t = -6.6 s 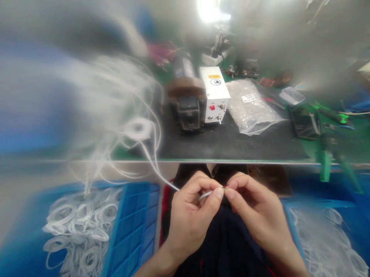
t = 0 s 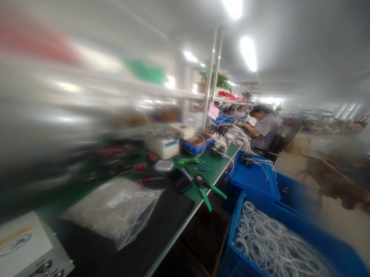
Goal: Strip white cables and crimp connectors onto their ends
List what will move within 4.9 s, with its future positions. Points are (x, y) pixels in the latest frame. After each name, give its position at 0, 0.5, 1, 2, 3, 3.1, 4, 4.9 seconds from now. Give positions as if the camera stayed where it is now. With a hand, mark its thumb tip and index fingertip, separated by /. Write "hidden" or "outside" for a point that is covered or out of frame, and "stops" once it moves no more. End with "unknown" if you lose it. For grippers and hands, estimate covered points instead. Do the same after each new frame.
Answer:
green-handled crimping pliers: (205, 187) (205, 187) (205, 187) (205, 187) (205, 187) (205, 187) (193, 226) (174, 255)

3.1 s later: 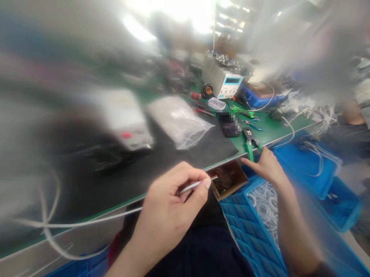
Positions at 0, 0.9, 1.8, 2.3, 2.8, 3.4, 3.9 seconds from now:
white cable: (190, 187) (198, 184) (197, 186) stops
green-handled crimping pliers: (250, 144) (240, 167) (220, 175) stops

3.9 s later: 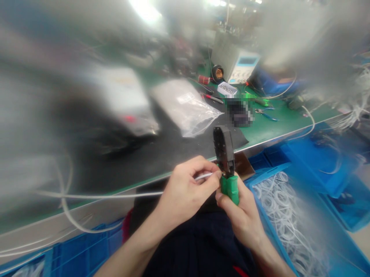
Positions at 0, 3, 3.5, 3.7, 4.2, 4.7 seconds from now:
white cable: (202, 177) hidden hidden hidden (157, 197) (157, 200)
green-handled crimping pliers: (227, 168) (242, 143) stops
clear plastic connector: hidden hidden hidden (197, 126) (188, 171) (178, 183)
right hand: (219, 194)/(216, 181) (199, 124)/(203, 122) (198, 121)/(200, 123) (196, 123)/(199, 131) (191, 165)/(189, 172) (181, 177)/(178, 180)

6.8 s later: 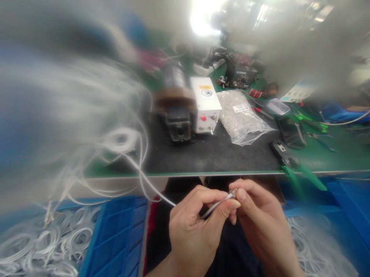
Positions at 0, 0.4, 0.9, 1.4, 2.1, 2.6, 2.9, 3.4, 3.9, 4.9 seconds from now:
white cable: (211, 209) (211, 191) (187, 179) (179, 180) (183, 185) (185, 184) (183, 182) (187, 197) (187, 197) (185, 195)
clear plastic connector: (232, 195) (218, 183) (184, 161) (178, 166) (182, 174) (182, 174) (180, 171) (183, 144) (183, 143) (183, 140)
left hand: (232, 198)/(229, 201) (215, 190)/(208, 195) (167, 162)/(175, 161) (174, 164)/(178, 163) (178, 171)/(180, 170) (179, 171)/(180, 170) (176, 168)/(180, 161) (166, 181)/(165, 178) (168, 184)/(168, 181) (163, 187)/(163, 184)
right hand: (237, 191)/(232, 188) (223, 188)/(217, 184) (185, 182)/(184, 188) (179, 184)/(175, 190) (181, 188)/(180, 196) (184, 186)/(184, 200) (181, 185)/(181, 195) (182, 150)/(186, 161) (182, 149)/(184, 157) (182, 142)/(183, 151)

